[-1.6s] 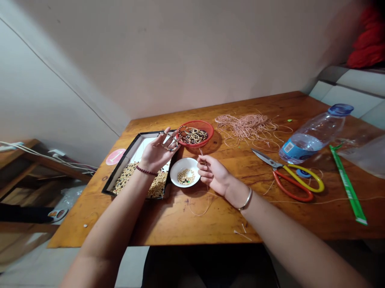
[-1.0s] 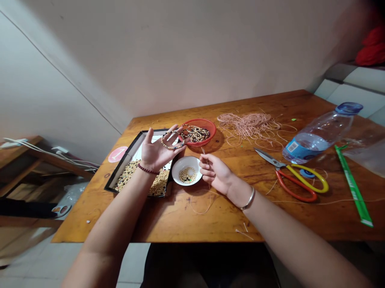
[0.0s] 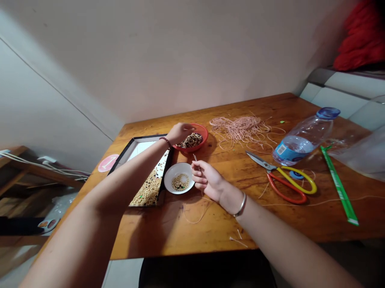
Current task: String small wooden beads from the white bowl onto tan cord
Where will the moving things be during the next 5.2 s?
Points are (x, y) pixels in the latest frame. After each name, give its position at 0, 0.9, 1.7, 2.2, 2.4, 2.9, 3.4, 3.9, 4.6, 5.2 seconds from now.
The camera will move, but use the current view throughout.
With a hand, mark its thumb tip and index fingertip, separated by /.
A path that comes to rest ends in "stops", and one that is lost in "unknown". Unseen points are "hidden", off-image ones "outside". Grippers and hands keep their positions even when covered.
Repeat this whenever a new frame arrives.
bunch of beaded bracelets: (191, 141) (191, 141) (191, 141) (191, 141) (191, 141) (191, 141) (192, 137) (187, 134) (183, 124) (190, 143)
left hand: (196, 128)/(195, 131) (202, 135)/(197, 135) (161, 113)/(184, 116) (171, 106)/(182, 112) (183, 116)/(184, 126) (193, 146)/(196, 135) (191, 138)/(194, 133) (186, 127)/(190, 126) (182, 116)/(191, 116) (182, 140)/(183, 140)

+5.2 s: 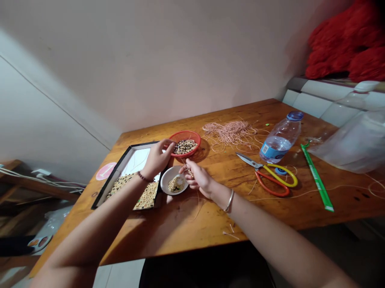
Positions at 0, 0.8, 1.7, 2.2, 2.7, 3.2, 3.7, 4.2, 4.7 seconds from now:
tan cord with threaded beads: (189, 171) (183, 182) (186, 176) (188, 176) (193, 175) (184, 179) (181, 178) stops
left hand: (176, 145)/(177, 145) (174, 173)/(177, 175) (164, 169)/(161, 167) (158, 166)/(156, 167) (148, 167)/(147, 170) (171, 187)/(168, 187) (173, 178)/(172, 175) (181, 188)/(179, 179) (180, 186)/(178, 187)
right hand: (185, 159)/(182, 172) (182, 164)/(178, 187) (183, 169)/(186, 174) (182, 169)/(182, 173) (188, 164)/(184, 167) (181, 167)/(184, 172) (178, 171)/(181, 176) stops

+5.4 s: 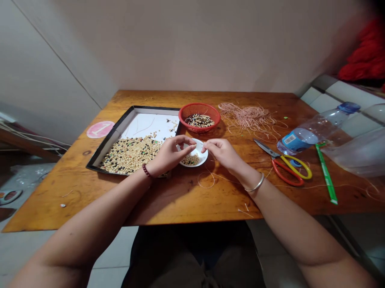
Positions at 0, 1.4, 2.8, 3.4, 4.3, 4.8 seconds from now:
right hand: (203, 145)/(202, 153) (201, 142)/(200, 148) (200, 141)/(202, 144) (206, 134)/(197, 147) (201, 139)/(196, 150) (201, 142)/(199, 155)

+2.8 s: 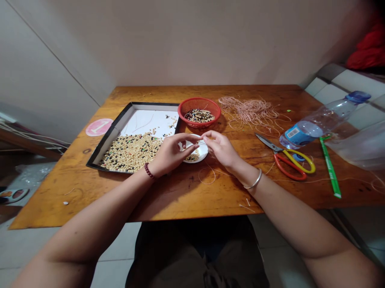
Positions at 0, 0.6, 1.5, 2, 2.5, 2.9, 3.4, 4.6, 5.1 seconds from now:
left hand: (199, 147)/(201, 141) (198, 146)/(196, 142) (194, 148)/(194, 146) (196, 147)/(197, 141) (198, 147)/(196, 146) (200, 149)/(198, 148) (193, 141)/(193, 141) (196, 155)/(189, 157) (195, 149)/(195, 147)
right hand: (200, 136)/(202, 140) (206, 129)/(197, 143) (201, 134)/(196, 146) (200, 138)/(199, 151) (199, 141)/(200, 153) (199, 140)/(199, 151) (198, 142)/(199, 144) (202, 142)/(201, 145) (208, 142)/(211, 147)

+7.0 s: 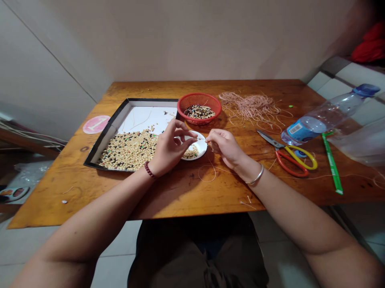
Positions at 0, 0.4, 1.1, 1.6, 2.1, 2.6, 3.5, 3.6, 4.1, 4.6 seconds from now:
left hand: (197, 139)/(186, 133) (198, 140)/(186, 134) (200, 142)/(189, 135) (198, 139)/(187, 129) (200, 141)/(189, 130) (201, 142)/(189, 130) (201, 143)/(194, 132) (200, 140)/(196, 131) (202, 144)/(197, 134) (201, 143)/(190, 135)
right hand: (207, 140)/(212, 143) (206, 139)/(213, 143) (201, 141)/(207, 144) (207, 137)/(213, 142) (206, 138)/(212, 142) (206, 138)/(212, 143) (205, 140)/(211, 144) (206, 140)/(212, 143) (206, 124)/(204, 140) (199, 130)/(204, 147)

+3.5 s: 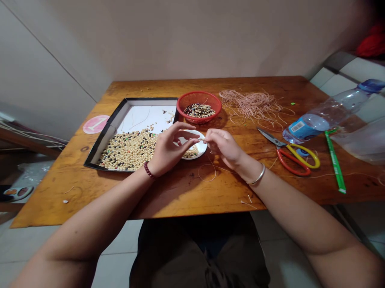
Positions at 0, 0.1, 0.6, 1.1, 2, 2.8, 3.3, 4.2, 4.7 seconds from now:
left hand: (200, 142)/(193, 131) (199, 140)/(195, 130) (201, 144)/(197, 133) (200, 143)/(190, 134) (197, 154)/(195, 146) (197, 153)/(192, 152) (195, 139)/(194, 139) (195, 140)/(196, 140) (196, 138)/(197, 136)
right hand: (205, 139)/(211, 143) (205, 139)/(212, 143) (205, 123)/(203, 140) (199, 129)/(204, 146) (205, 132)/(214, 143) (206, 133)/(215, 143) (210, 134)/(219, 144) (209, 135)/(218, 145) (207, 134)/(214, 144)

